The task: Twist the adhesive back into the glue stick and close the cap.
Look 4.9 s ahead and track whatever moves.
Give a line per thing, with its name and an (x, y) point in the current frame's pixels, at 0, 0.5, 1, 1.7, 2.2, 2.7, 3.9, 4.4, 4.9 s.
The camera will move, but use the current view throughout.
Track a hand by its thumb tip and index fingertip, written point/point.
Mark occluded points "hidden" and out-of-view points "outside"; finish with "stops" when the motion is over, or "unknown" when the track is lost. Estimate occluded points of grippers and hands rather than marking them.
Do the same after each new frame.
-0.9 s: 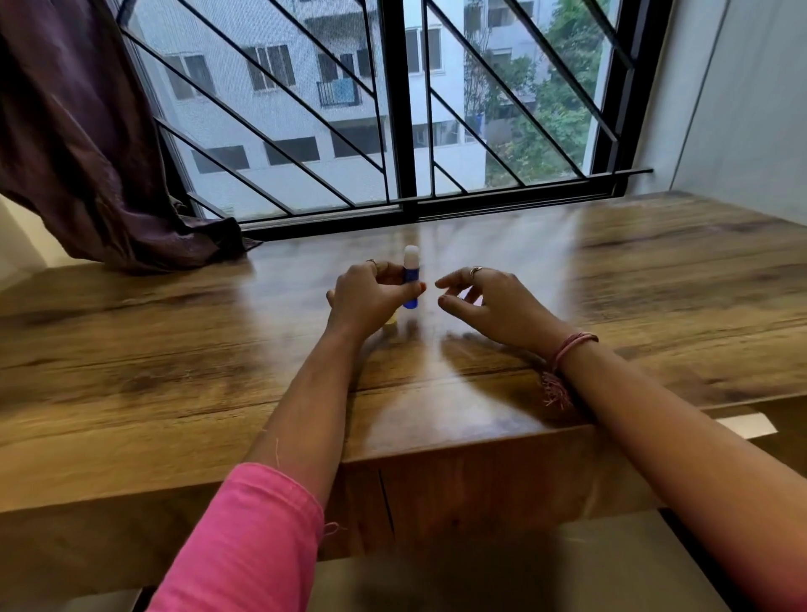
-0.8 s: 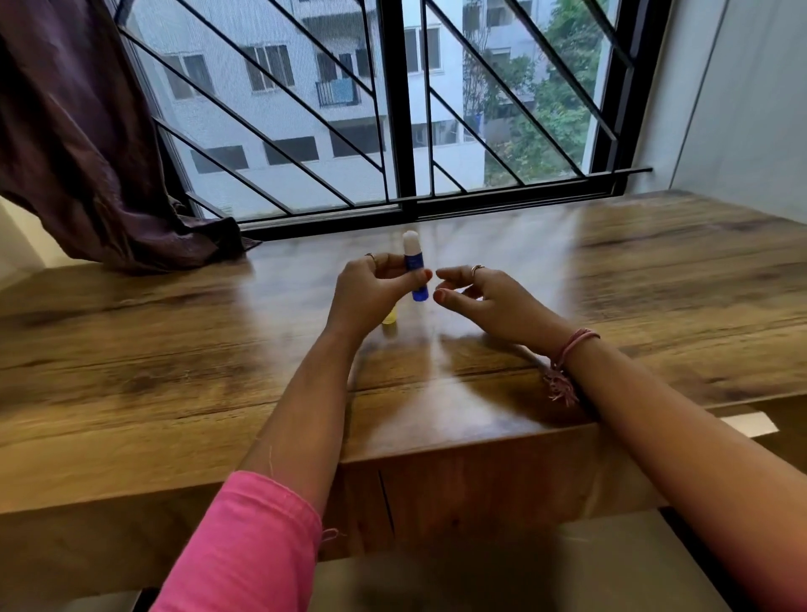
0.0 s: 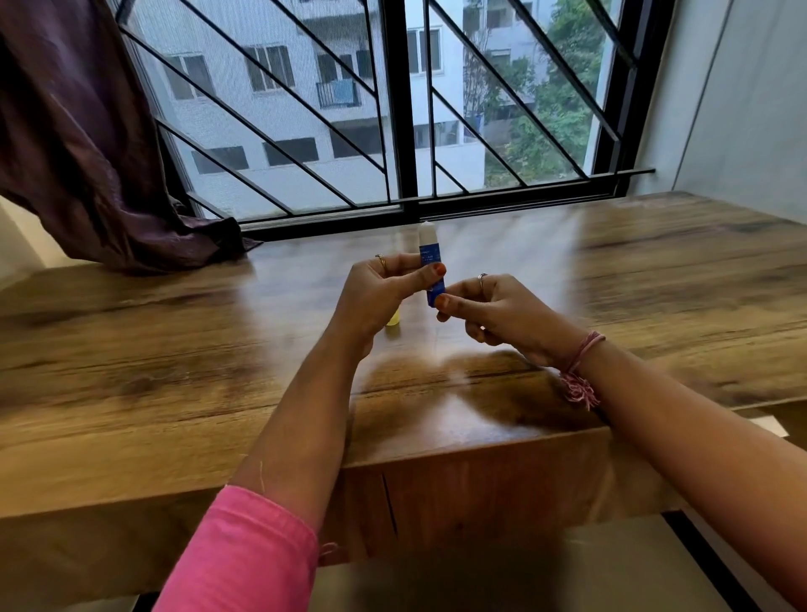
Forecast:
right hand: (440, 298)/(435, 305) (433, 293)/(428, 296) (429, 310)/(444, 305) (426, 312)/(444, 307) (431, 310)/(442, 309) (437, 303)/(437, 304) (435, 307)/(436, 304) (437, 315)/(436, 311) (438, 320)/(430, 315)

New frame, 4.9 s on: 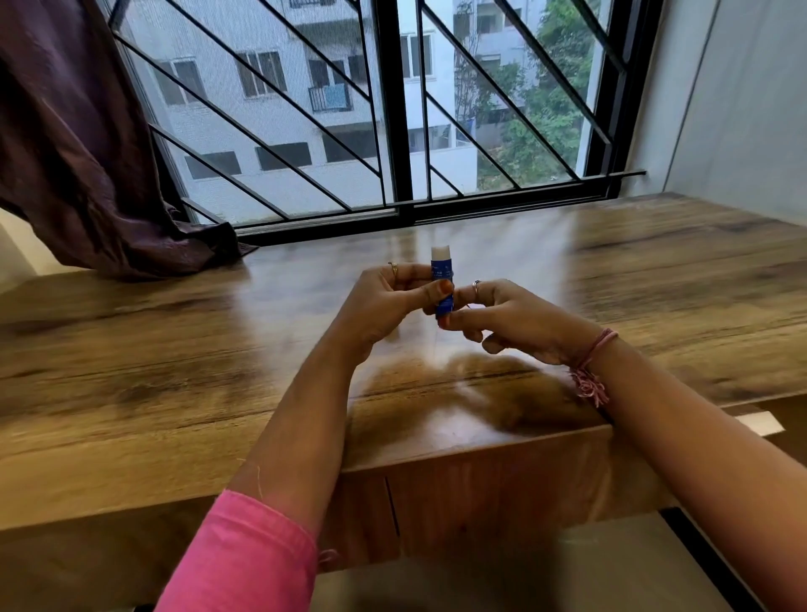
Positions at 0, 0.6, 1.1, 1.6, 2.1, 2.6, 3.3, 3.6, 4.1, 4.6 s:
blue glue stick: (443, 280) (444, 281) (445, 282) (444, 288) (434, 294) (434, 289) (440, 294) (441, 273) (429, 282) (430, 287)
yellow glue stick cap: hidden hidden hidden (388, 313) (401, 257) (415, 257) (424, 267) (431, 250) (421, 255) (428, 259)
left hand: (448, 284)/(449, 268) (448, 284)/(448, 267) (452, 292)/(450, 273) (415, 323)/(391, 295) (403, 256)/(397, 252) (425, 266)/(418, 252) (428, 274)/(429, 256) (452, 285)/(427, 231) (426, 290)/(422, 268) (425, 295)/(428, 273)
right hand: (438, 323)/(430, 317) (427, 326)/(448, 315) (428, 315)/(438, 293) (434, 319)/(449, 294) (430, 329)/(441, 303) (431, 316)/(433, 292) (434, 316)/(439, 294) (434, 305)/(441, 284) (486, 278)/(472, 269) (483, 287)/(468, 284)

